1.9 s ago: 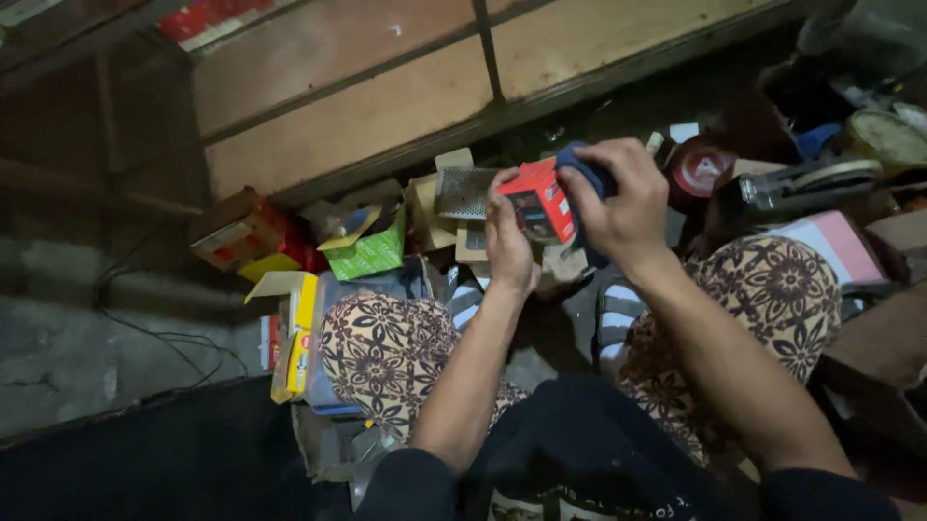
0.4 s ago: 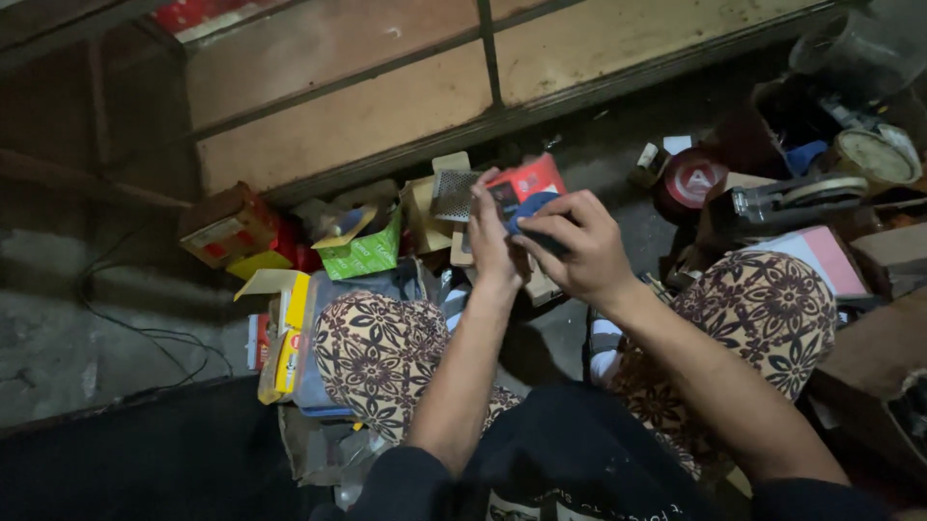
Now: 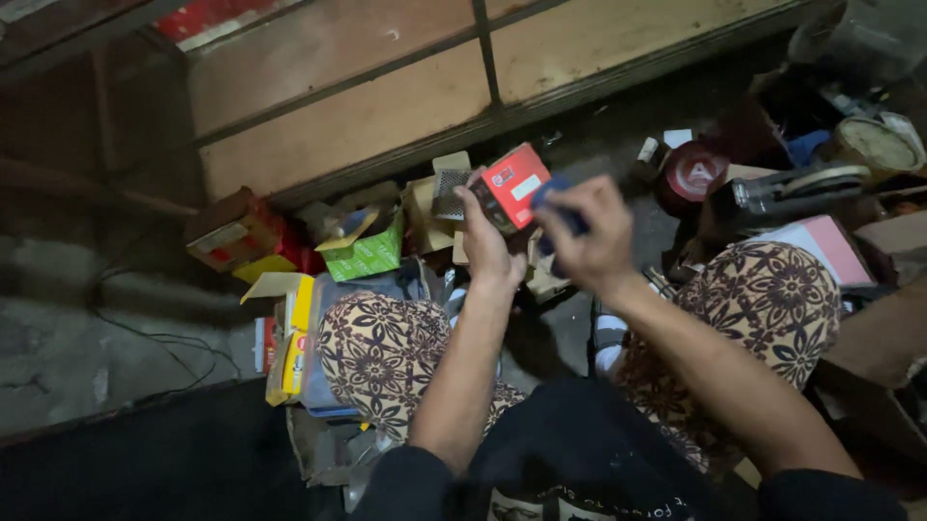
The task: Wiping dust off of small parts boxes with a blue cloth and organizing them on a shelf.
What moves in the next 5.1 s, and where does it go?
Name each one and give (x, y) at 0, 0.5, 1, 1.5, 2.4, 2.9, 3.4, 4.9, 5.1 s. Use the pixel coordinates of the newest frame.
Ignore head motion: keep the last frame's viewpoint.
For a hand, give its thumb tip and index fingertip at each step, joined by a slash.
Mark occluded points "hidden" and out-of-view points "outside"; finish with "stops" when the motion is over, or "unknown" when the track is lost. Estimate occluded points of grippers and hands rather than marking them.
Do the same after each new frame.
small red parts box: (510, 188) (527, 204) (537, 210) (539, 214) (548, 200) (529, 213) (520, 203) (497, 204) (489, 199)
blue cloth: (558, 207) (577, 218) (571, 212) (570, 209) (565, 258) (599, 179) (519, 221) (549, 190) (543, 189)
left hand: (452, 195)/(485, 171) (471, 195)/(507, 170) (482, 197)/(522, 177) (505, 206)/(530, 183) (506, 208)/(522, 165) (482, 217)/(508, 181) (474, 210)/(490, 180) (448, 208)/(485, 180) (441, 209)/(477, 177)
right hand: (535, 220)/(548, 204) (573, 187)/(586, 175) (550, 218)/(564, 203) (560, 203)/(575, 187) (597, 177)/(585, 174) (585, 173)/(598, 161) (538, 249)/(526, 214) (534, 205)/(539, 181) (540, 198)/(544, 177)

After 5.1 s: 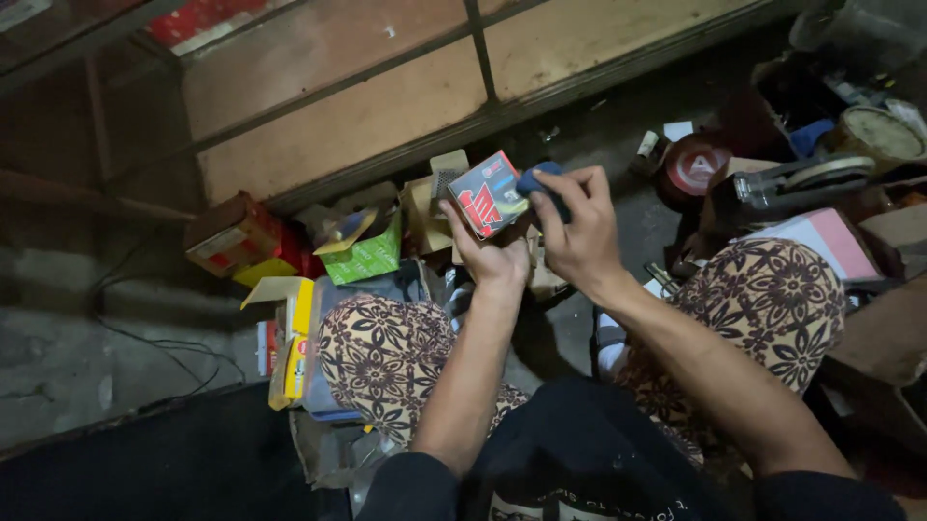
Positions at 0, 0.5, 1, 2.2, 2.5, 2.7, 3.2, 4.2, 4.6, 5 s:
small red parts box: (490, 195) (501, 201) (534, 237) (515, 197) (520, 197) (520, 197) (519, 186) (521, 207) (511, 205) (519, 208)
blue cloth: (543, 185) (539, 175) (567, 208) (558, 197) (569, 207) (566, 177) (537, 196) (628, 173) (531, 206) (561, 176)
left hand: (441, 206)/(477, 173) (461, 204)/(470, 181) (530, 237)/(501, 164) (476, 205)/(487, 167) (479, 212)/(510, 175) (486, 215)/(519, 185) (498, 208)/(516, 183) (481, 212)/(504, 175) (475, 214)/(512, 184) (481, 215)/(505, 180)
right hand: (540, 195)/(544, 173) (529, 208)/(532, 186) (565, 215)/(562, 189) (538, 209)/(548, 183) (561, 199)/(570, 173) (554, 200)/(560, 176) (538, 217)/(538, 194) (635, 145)/(639, 129) (523, 234)/(523, 211) (540, 213)/(543, 190)

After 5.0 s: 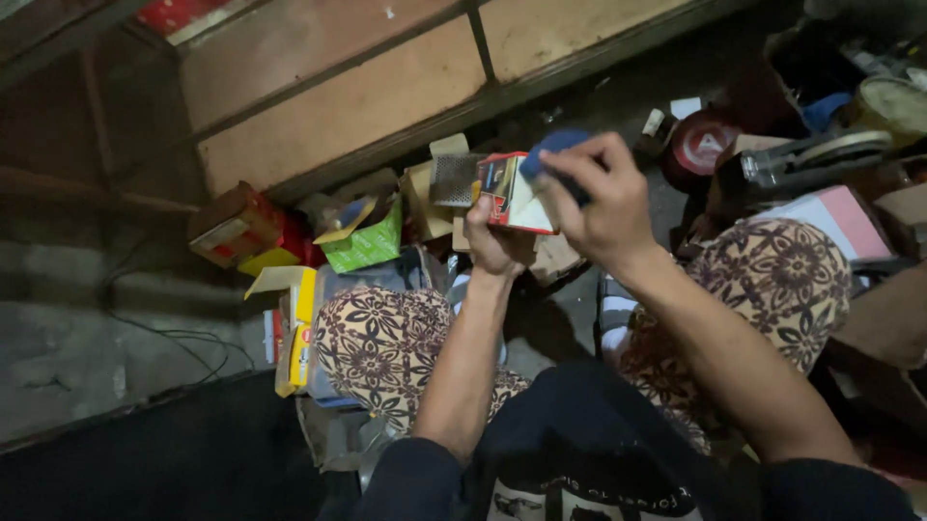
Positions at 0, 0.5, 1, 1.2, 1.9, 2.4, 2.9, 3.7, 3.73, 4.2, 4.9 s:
small red parts box: (517, 192) (508, 188) (497, 194) (497, 198) (504, 190) (511, 205) (481, 201) (488, 193) (488, 193) (486, 195) (505, 203)
blue cloth: (556, 159) (521, 205) (523, 207) (534, 201) (529, 206) (572, 185) (577, 160) (531, 200) (529, 205) (538, 260) (559, 199)
left hand: (477, 202)/(501, 164) (465, 200)/(500, 165) (450, 204)/(492, 163) (458, 205)/(488, 162) (473, 207)/(487, 161) (475, 216)/(493, 163) (439, 207)/(467, 161) (433, 206)/(455, 161) (435, 206)/(455, 162) (473, 217)/(467, 170) (482, 214)/(487, 166)
right hand: (535, 198)/(537, 175) (518, 221)/(516, 198) (522, 236)/(514, 215) (529, 234)/(522, 213) (523, 225)/(527, 205) (557, 174)/(569, 157) (561, 181)/(562, 155) (522, 223)/(518, 201) (526, 217)/(523, 195) (530, 226)/(528, 211) (553, 178)/(557, 159)

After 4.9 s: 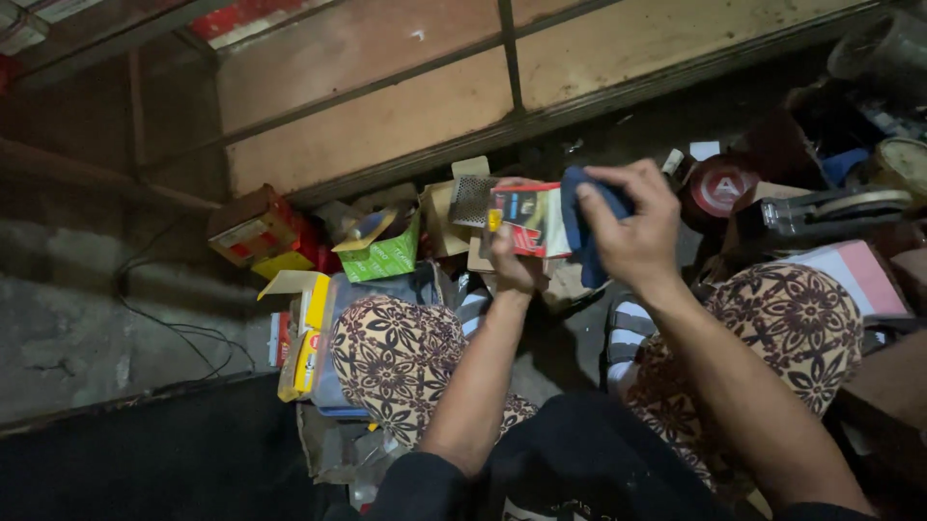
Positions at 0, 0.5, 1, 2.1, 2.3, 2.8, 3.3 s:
small red parts box: (529, 219) (521, 215) (519, 204) (527, 213) (527, 199) (524, 201) (532, 218)
blue cloth: (587, 217) (582, 253) (582, 224) (567, 217) (551, 233) (548, 266) (582, 217)
left hand: (506, 227)/(513, 181) (490, 230)/(497, 185) (486, 217)/(496, 184) (501, 217)/(525, 186) (497, 213)/(523, 186) (480, 206)/(510, 182) (489, 212)/(526, 180)
right hand: (582, 197)/(588, 178) (562, 235)/(563, 217) (562, 218)/(564, 200) (556, 200)/(564, 184) (555, 206)/(556, 187) (546, 239)/(548, 219) (572, 218)/(582, 196)

